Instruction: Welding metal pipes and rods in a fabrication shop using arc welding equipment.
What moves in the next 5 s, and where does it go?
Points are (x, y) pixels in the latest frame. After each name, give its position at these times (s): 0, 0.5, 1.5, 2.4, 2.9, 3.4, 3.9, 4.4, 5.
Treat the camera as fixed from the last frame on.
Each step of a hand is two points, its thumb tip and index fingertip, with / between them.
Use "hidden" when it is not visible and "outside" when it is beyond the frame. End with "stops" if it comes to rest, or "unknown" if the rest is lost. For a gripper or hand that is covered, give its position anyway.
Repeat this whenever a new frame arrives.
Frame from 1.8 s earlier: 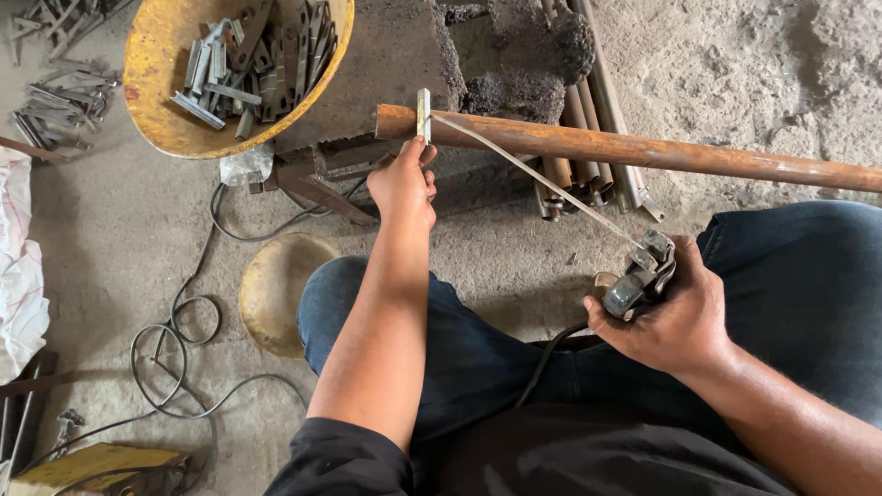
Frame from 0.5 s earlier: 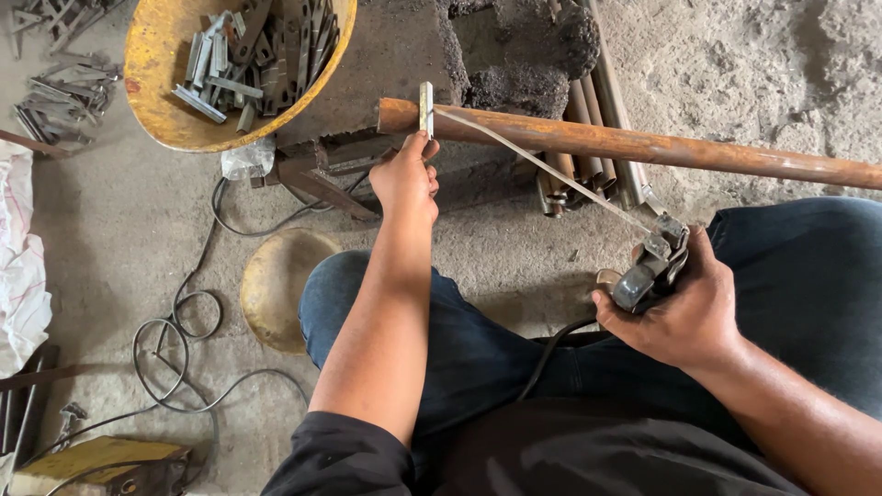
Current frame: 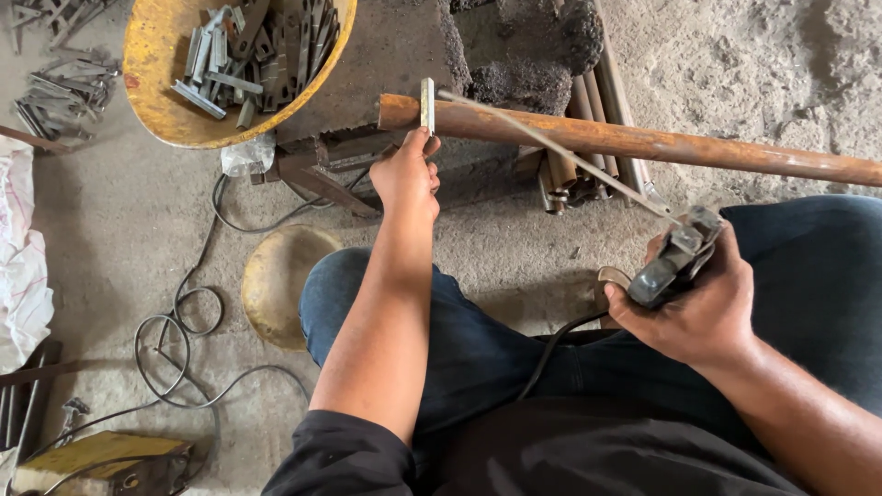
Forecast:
welding electrode holder with rod: (675, 258) (676, 256) (705, 246) (667, 270) (646, 278) (646, 278) (653, 276) (649, 275) (746, 203)
right hand: (609, 294)/(663, 242) (611, 296)/(661, 236) (628, 283)/(689, 224) (607, 293)/(664, 239) (598, 294)/(651, 241) (599, 297)/(655, 242) (603, 295)/(657, 235) (600, 297)/(656, 235) (659, 243)/(770, 183)

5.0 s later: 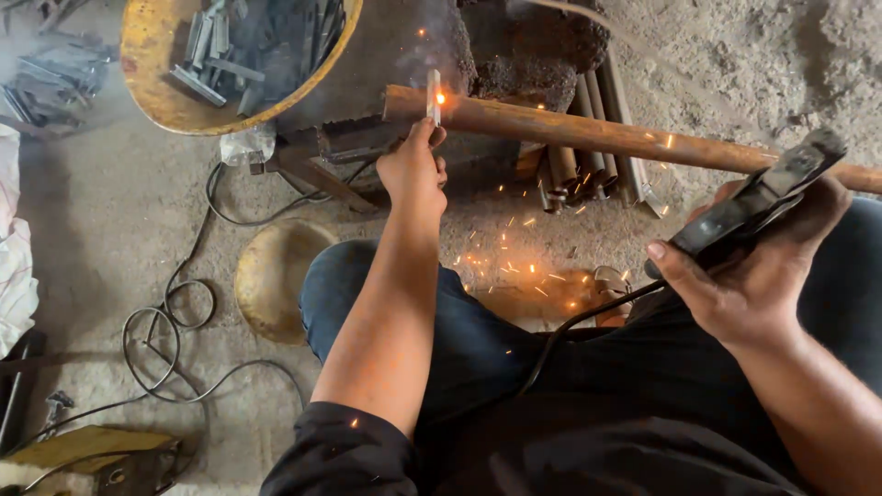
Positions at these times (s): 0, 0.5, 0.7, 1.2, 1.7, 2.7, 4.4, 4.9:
welding electrode holder with rod: (751, 204) (722, 176) (667, 162) (627, 135) (613, 126) (609, 121) hidden outside
small silver metal bar: (434, 96) (395, 77) stops
left hand: (425, 119)/(433, 128) (571, 252)/(565, 233) (571, 253)/(562, 238) (570, 235)/(563, 218) (572, 232)/(559, 216) (568, 225)/(557, 213) (569, 292)/(573, 277) (574, 230)/(566, 215)
right hand: (662, 241)/(776, 185) (627, 253)/(661, 183) (574, 255)/(619, 130) (533, 220)/(569, 84) (513, 222)/(547, 87) (524, 216)/(543, 83) unknown

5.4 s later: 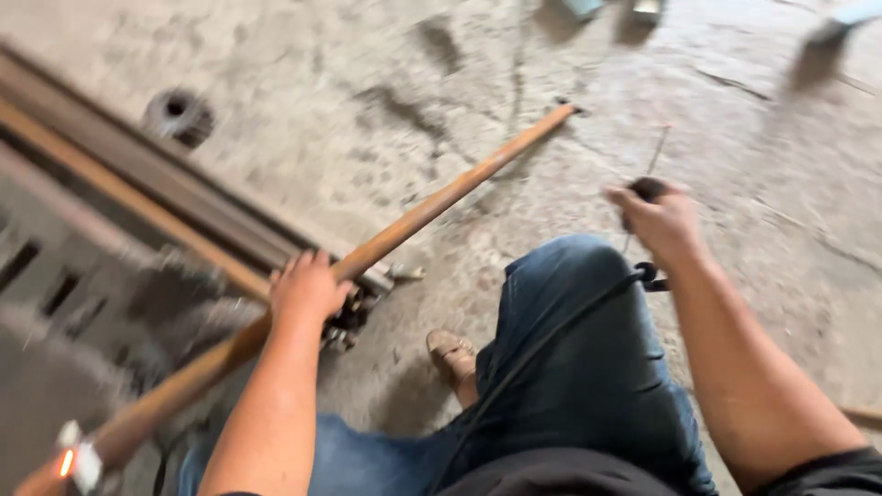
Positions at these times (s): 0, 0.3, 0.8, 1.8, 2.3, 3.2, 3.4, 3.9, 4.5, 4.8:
welding electrode holder with rod: (650, 273) (705, 301) stops
rusty orange pipe with end bracket: (372, 251) (416, 228) (491, 184) outside outside outside outside outside hidden hidden
brown steel pipe: hidden hidden hidden hidden hidden hidden hidden hidden (171, 247) (191, 264)
left hand: (347, 290)/(320, 262) (339, 294)/(315, 266) (357, 273)/(339, 238) outside outside (699, 211)/(688, 180) (647, 214)/(637, 186) (624, 206)/(617, 193) (444, 268)/(423, 270) (355, 325)/(349, 344)
right hand: (607, 193)/(625, 215) (523, 170)/(515, 178) (443, 177)/(438, 183) unknown

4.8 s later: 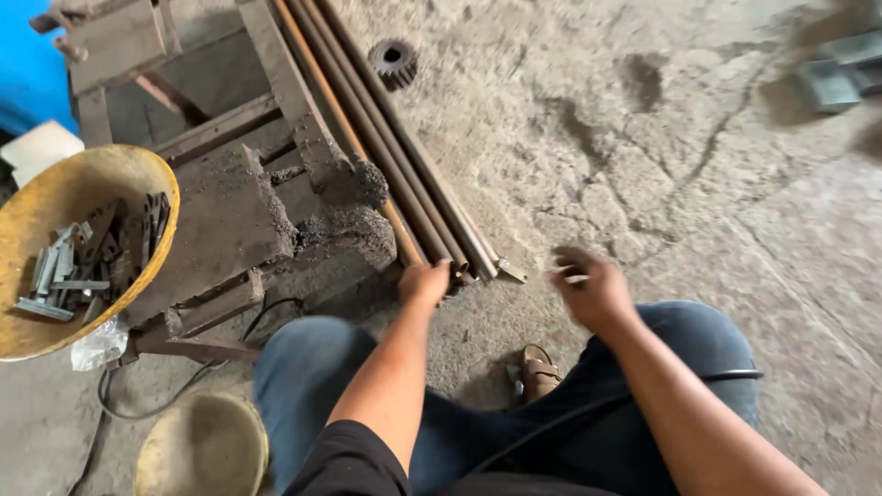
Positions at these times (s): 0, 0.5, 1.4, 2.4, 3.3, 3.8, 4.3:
brown steel pipe: (351, 145) (366, 140) (383, 60) (336, 106) (278, 112) (258, 108) (284, 138)
left hand: (449, 260)/(436, 273) (430, 276)/(416, 299) (484, 173)/(480, 182) (419, 291)/(407, 287) (396, 300)/(363, 287) (364, 281)/(308, 262) (369, 257)/(375, 259)
right hand: (551, 275)/(556, 253) (453, 294)/(454, 277) (457, 296)/(466, 296) (452, 300)/(462, 296) (461, 305)/(468, 291) (461, 301)/(467, 286) (468, 306)/(474, 289)

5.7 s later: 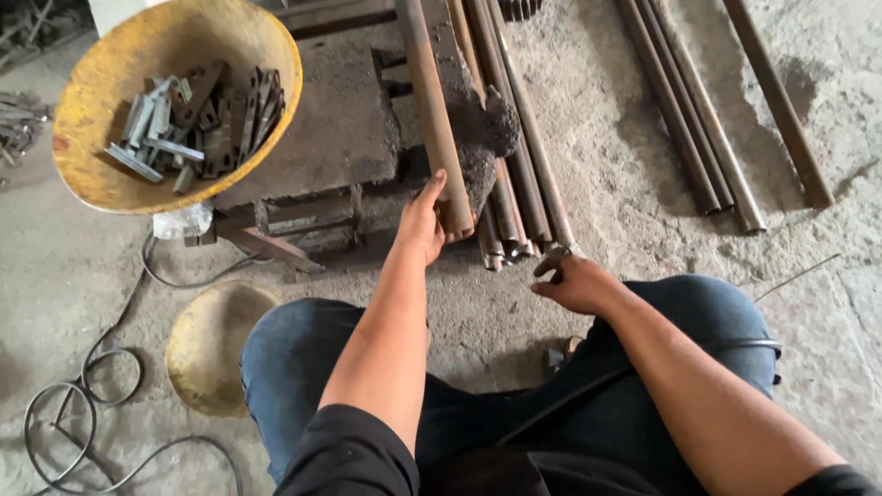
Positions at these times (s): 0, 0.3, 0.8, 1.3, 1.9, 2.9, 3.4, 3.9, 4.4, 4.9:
welding electrode holder with rod: (776, 361) (776, 361) (776, 361) (776, 361) hidden hidden hidden hidden (872, 311) (710, 359)
brown steel pipe: (431, 103) (435, 118) (434, 134) (440, 134) (432, 204) stops
dark flat metal bracket: hidden hidden hidden hidden hidden (192, 141) (176, 176) (268, 188) (470, 248) (456, 234)
left hand: (441, 172)/(455, 190) (459, 184)/(452, 189) (453, 184)/(454, 186) (431, 175)/(438, 196) (299, 181)/(304, 187) (180, 140)/(166, 151) (170, 166)/(163, 180) (280, 230)/(279, 231) (428, 256)/(426, 255) (421, 245)/(419, 247)

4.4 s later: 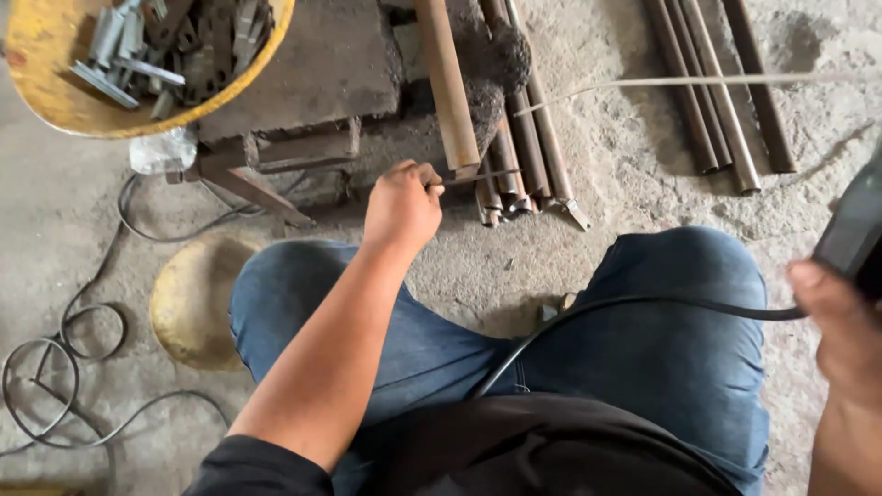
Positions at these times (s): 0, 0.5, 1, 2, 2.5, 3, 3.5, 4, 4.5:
welding electrode holder with rod: (854, 234) (724, 267) (718, 262) (697, 263) (692, 260) (822, 253) (686, 276) (671, 282) (669, 280)
dark flat metal bracket: (478, 178) (463, 164) (462, 164) (461, 160) (460, 160) (470, 158) (465, 158) (466, 158) hidden
left hand: (436, 185)/(433, 184) (427, 175)/(425, 176) (428, 175)/(423, 179) (429, 172)/(426, 174) (428, 170)/(425, 171) (430, 174)/(425, 167) (430, 170)/(425, 172) (430, 171)/(425, 175) (422, 164)/(425, 172)
right hand: (804, 264)/(822, 239) (645, 351)/(744, 274) (629, 353)/(723, 281) (621, 336)/(685, 275) (619, 341)/(696, 270) (754, 313)/(810, 289) (625, 353)/(669, 292) (604, 356)/(680, 274) (598, 347)/(674, 281)

